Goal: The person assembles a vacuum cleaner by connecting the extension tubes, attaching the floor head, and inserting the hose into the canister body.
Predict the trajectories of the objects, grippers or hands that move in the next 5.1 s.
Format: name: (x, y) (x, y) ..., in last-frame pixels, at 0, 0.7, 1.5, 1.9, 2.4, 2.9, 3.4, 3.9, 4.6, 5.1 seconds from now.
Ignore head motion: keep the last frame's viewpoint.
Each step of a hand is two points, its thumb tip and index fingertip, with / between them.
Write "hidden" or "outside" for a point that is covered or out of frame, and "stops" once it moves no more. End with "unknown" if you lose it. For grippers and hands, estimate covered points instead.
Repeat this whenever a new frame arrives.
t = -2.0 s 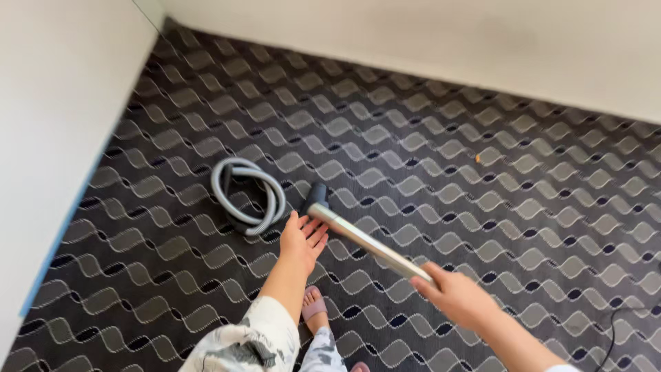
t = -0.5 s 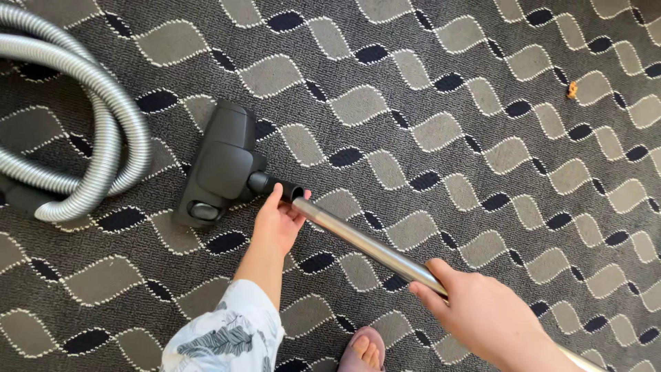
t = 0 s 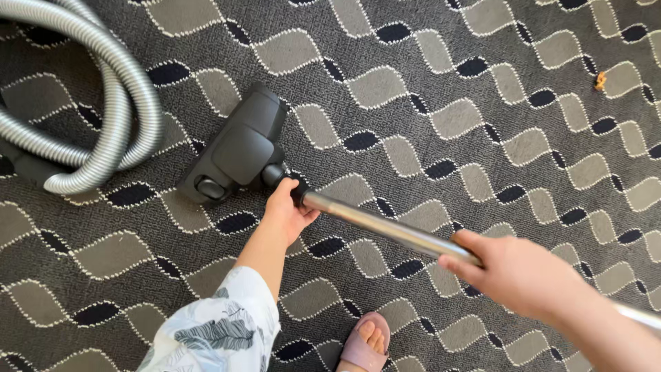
metal extension tube: (444, 249) (429, 272) (449, 290) (337, 120) outside hidden hidden hidden hidden hidden
black vacuum floor head: (238, 147) (190, 154) outside (25, 312) (203, 232) (147, 150) (122, 154) outside stops
gray ribbed hose with black handle: (77, 98) (77, 98) (77, 98) (77, 98) (77, 98) (77, 98) (77, 98) (77, 98) (77, 98) outside
left hand: (294, 180)/(301, 189) (276, 170)/(282, 184) (170, 201)/(175, 209) (249, 175)/(214, 134) (37, 110)/(8, 112) outside outside outside (81, 177)/(75, 183) (157, 176)/(144, 179)
right hand: (440, 260)/(459, 256) (428, 286)/(445, 266) (489, 333)/(486, 304) (389, 110)/(366, 99) unknown

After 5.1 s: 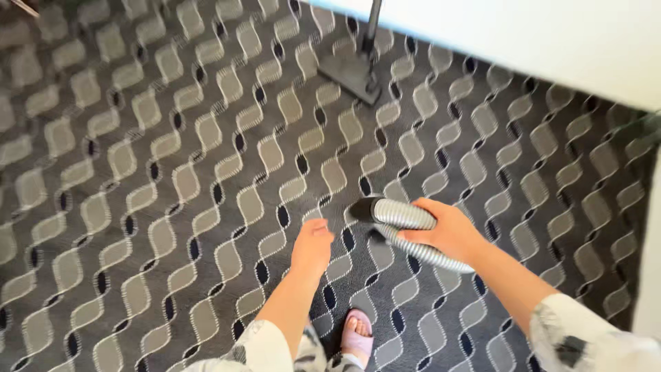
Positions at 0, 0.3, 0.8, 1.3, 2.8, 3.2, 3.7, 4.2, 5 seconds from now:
gray ribbed hose with black handle: (418, 232) outside hidden hidden hidden hidden hidden outside outside
left hand: (329, 230)/(323, 221) (326, 257)/(284, 201) outside/(470, 342) outside unknown
right hand: (402, 236)/(408, 213) (516, 272)/(500, 239) outside/(576, 358) outside/(608, 369) outside outside outside outside outside

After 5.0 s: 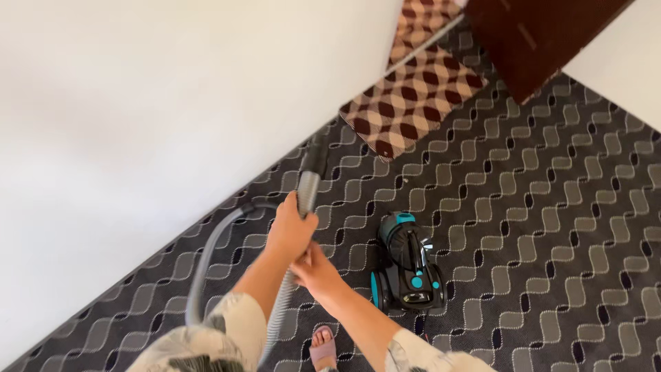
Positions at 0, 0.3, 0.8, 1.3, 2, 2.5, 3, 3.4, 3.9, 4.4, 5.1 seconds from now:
gray ribbed hose with black handle: (196, 305) (246, 263) (263, 259) (286, 238) (305, 245) (303, 230) (279, 192) (295, 185) (377, 225) (400, 188) (389, 164)
black and teal vacuum canister: (409, 265) (409, 265) (409, 265) (407, 204) (426, 238) (468, 256) (451, 260) stops
left hand: (314, 214)/(291, 191) (298, 224)/(273, 208) (327, 219)/(314, 207) (355, 214)/(342, 198) (371, 224)/(361, 206) (379, 227)/(375, 206) (382, 225)/(382, 202) (387, 227)/(390, 197) (416, 175)/(420, 184) (451, 160)/(452, 170) (442, 192)/(432, 203)
right hand: (295, 251)/(302, 249) (375, 266)/(375, 266) (413, 229)/(430, 217) (418, 212)/(428, 207) (441, 247)/(441, 241) (489, 269)/(486, 261) (433, 225)/(426, 233) (414, 188)/(410, 194) (431, 174)/(432, 180) (443, 165)/(450, 174) (450, 188)/(443, 184)

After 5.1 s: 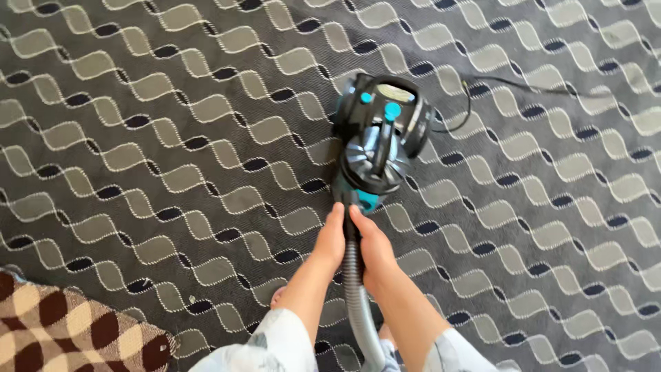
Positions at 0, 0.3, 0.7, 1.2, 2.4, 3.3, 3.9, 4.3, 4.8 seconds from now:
gray ribbed hose with black handle: (364, 331) (361, 326) (372, 319) (376, 316) (392, 307) (395, 305) (401, 304) (405, 298) (400, 298)
black and teal vacuum canister: (379, 136) (379, 136) (379, 136) (379, 136) (366, 80) (366, 74) (363, 74) (369, 71) (371, 78)
left hand: (337, 205)/(352, 210) (360, 193)/(362, 216) (382, 175)/(383, 190) (383, 164)/(384, 180) (389, 101)/(333, 86) (393, 97)/(335, 84) (390, 100)/(332, 87) (387, 100)/(331, 90) (384, 155)/(385, 169)
right hand: (356, 208)/(343, 218) (362, 197)/(348, 208) (382, 186)/(370, 194) (382, 175)/(369, 180) (369, 157)/(367, 174) (359, 156)/(363, 172) (366, 160)/(361, 172) (382, 152)/(369, 164) (381, 160)/(369, 171)

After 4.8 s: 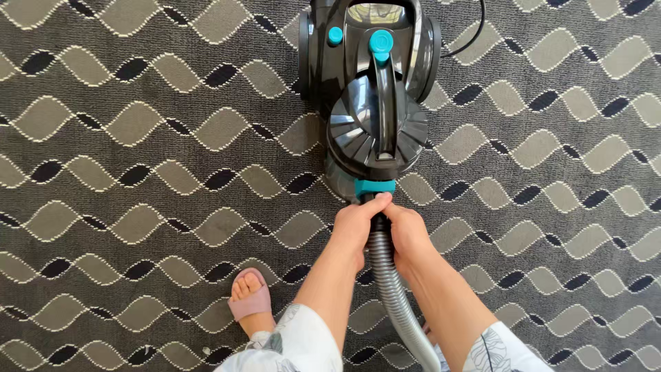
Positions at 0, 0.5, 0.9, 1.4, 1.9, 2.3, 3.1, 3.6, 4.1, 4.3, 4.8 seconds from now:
gray ribbed hose with black handle: (400, 310) (407, 309) (405, 314) (395, 328) (372, 334) (372, 334) (372, 334) (372, 334) (372, 334) (372, 334) outside
black and teal vacuum canister: (374, 91) (379, 91) (364, 90) (353, 114) (432, 267) stops
left hand: (387, 195)/(388, 207) (399, 112)/(339, 98) (398, 143)/(342, 98) (388, 162)/(327, 120) (381, 220)/(345, 205) (348, 364)/(318, 334) outside outside outside outside outside
right hand: (383, 199)/(369, 210) (386, 196)/(376, 216) (357, 214)/(360, 227) (349, 249)/(362, 249) (409, 291)/(438, 260) (471, 340)/(477, 298) outside outside outside outside outside

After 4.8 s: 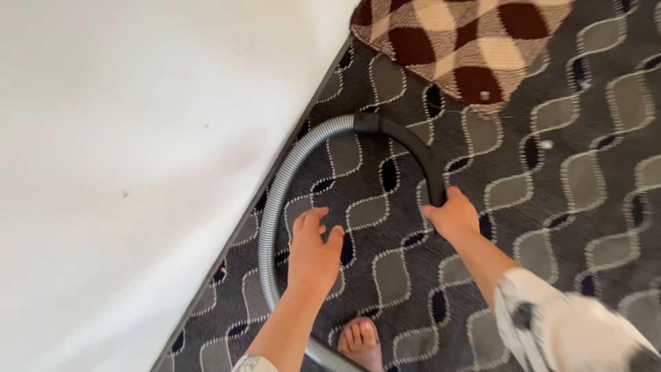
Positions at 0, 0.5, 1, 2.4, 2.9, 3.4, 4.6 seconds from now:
gray ribbed hose with black handle: (271, 279) (275, 356) outside (343, 285) outside outside outside
left hand: (337, 229)/(325, 211) outside outside outside unknown
right hand: (424, 212)/(444, 199) outside/(561, 327) outside outside outside unknown

